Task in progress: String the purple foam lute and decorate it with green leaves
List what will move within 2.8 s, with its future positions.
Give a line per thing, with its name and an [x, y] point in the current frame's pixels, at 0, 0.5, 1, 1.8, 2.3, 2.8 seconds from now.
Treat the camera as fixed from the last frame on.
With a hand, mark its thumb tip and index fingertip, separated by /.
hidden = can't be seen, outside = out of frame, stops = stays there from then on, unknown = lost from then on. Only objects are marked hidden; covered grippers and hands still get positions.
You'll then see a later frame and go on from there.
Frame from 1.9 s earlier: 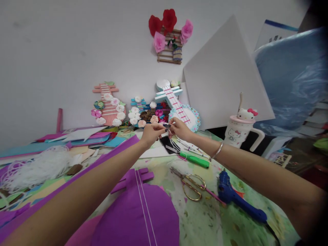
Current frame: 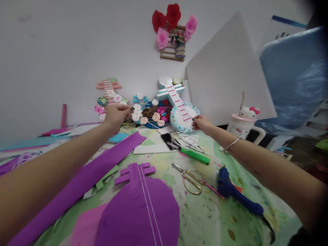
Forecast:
single white string: [151, 120] [84, 135] [95, 126] [128, 134] [125, 131] [143, 132]
bunch of white strings: [179, 135] [217, 127] [185, 142] [183, 154] stops
left hand: [134, 110]/[134, 109] [67, 89]/[65, 91] [89, 74]/[93, 76] [112, 2]/[112, 15] [125, 33]/[125, 37] [150, 31]/[149, 40]
right hand: [191, 121]/[192, 120] [227, 98]/[225, 95] [185, 131]/[188, 131] [190, 126]/[187, 124] [195, 130]/[194, 128] [208, 111]/[204, 101]

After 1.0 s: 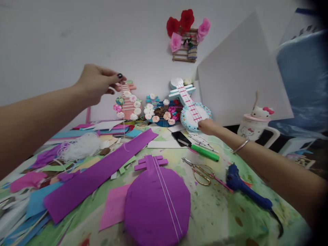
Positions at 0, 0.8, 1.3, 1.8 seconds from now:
single white string: [124, 120] [156, 125] [153, 123] [167, 124]
bunch of white strings: [196, 139] [194, 149] stops
left hand: [123, 79]/[125, 80] [159, 36]/[154, 41] [163, 53]/[160, 54] [180, 51]/[178, 56]
right hand: [196, 129]/[199, 129] [202, 124]/[199, 122] [206, 128]/[205, 126] [219, 110]/[216, 101]

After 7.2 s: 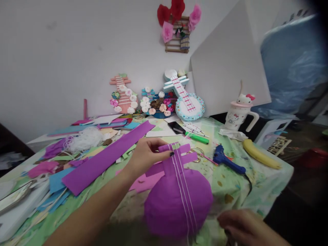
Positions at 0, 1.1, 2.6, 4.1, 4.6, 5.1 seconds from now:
purple foam lute: [178, 195] [187, 230] [187, 235] [185, 239] stops
blue hot glue gun: [226, 159] [239, 148] [236, 148] hidden hidden hidden
single white string: [181, 195] [191, 228] [190, 230] [187, 230] [187, 230] [190, 231]
left hand: [172, 153]/[170, 149] [184, 198]/[184, 191] [179, 205]/[182, 196] [177, 205]/[174, 200] [178, 205]/[175, 201] [180, 209]/[179, 206]
right hand: [227, 230]/[218, 228] [236, 152]/[237, 149] [227, 151]/[228, 156] [227, 231]/[244, 243] [230, 237]/outside [231, 233]/outside

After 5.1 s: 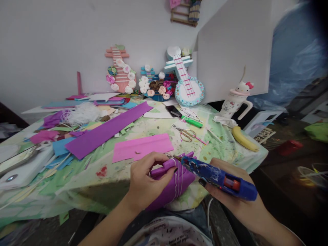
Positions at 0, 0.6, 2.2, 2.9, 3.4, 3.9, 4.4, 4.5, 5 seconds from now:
purple foam lute: [173, 185] [173, 185] [133, 105] [156, 127] [159, 127] [157, 127] [156, 127] [155, 127] [154, 131]
blue hot glue gun: [218, 177] [221, 185] [288, 120] [199, 108] [198, 108] [195, 113] [190, 124] [188, 125] [184, 131]
single white string: [175, 181] [175, 181] [130, 137] [151, 158] stops
left hand: [170, 168]/[169, 165] [171, 165]/[169, 163] [125, 85]/[109, 52] [157, 125]/[159, 118] [162, 125]/[162, 113] [162, 122]/[160, 107] [154, 120]/[157, 107] [152, 120]/[157, 108] [155, 122]/[163, 112]
right hand: [205, 181]/[216, 189] [209, 188]/[209, 184] [236, 122]/[245, 122] [176, 110]/[176, 108] [177, 111]/[177, 110] [175, 117]/[177, 110] [166, 124]/[172, 126] [165, 124]/[171, 124] [168, 126]/[172, 127]

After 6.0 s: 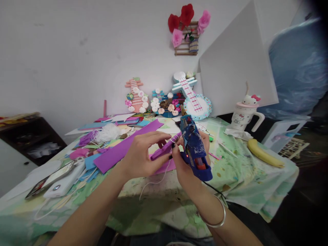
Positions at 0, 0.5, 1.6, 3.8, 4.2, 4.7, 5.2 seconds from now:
purple foam lute: [164, 152] [160, 159] [160, 159] [166, 146] [163, 141] [160, 150] [160, 150]
blue hot glue gun: [194, 147] [193, 147] [193, 147] [202, 145] [215, 134] [199, 163] [194, 158]
single white string: [165, 175] [165, 175] [166, 175] [162, 176] [166, 174] [160, 179] [157, 179]
left hand: [170, 154]/[175, 140] [165, 142]/[167, 144] [167, 134]/[167, 141] [168, 144]/[170, 142] [169, 149]/[171, 148] [164, 167]/[170, 160] [166, 168]/[173, 165]
right hand: [180, 146]/[183, 145] [177, 147]/[181, 145] [177, 148]/[181, 145] [185, 148]/[184, 145] [199, 140]/[203, 138] [192, 171]/[191, 165] [195, 166]/[193, 162]

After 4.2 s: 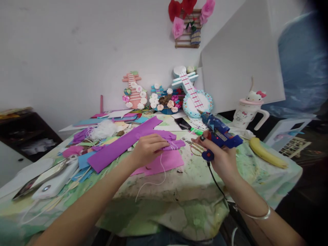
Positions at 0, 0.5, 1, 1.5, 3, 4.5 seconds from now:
purple foam lute: [161, 139] [158, 148] stops
blue hot glue gun: [219, 133] [199, 164] [194, 158] [183, 158] stops
single white string: [164, 176] [157, 180] stops
left hand: [167, 148]/[170, 147] [162, 167]/[168, 160] [164, 168]/[171, 165] [166, 167]/[167, 171] [165, 165]/[166, 167] [163, 167]/[166, 166]
right hand: [201, 139]/[205, 138] [192, 172]/[190, 166] [195, 167]/[193, 162] [188, 166]/[181, 166] [183, 166]/[178, 166] [184, 165]/[180, 164]

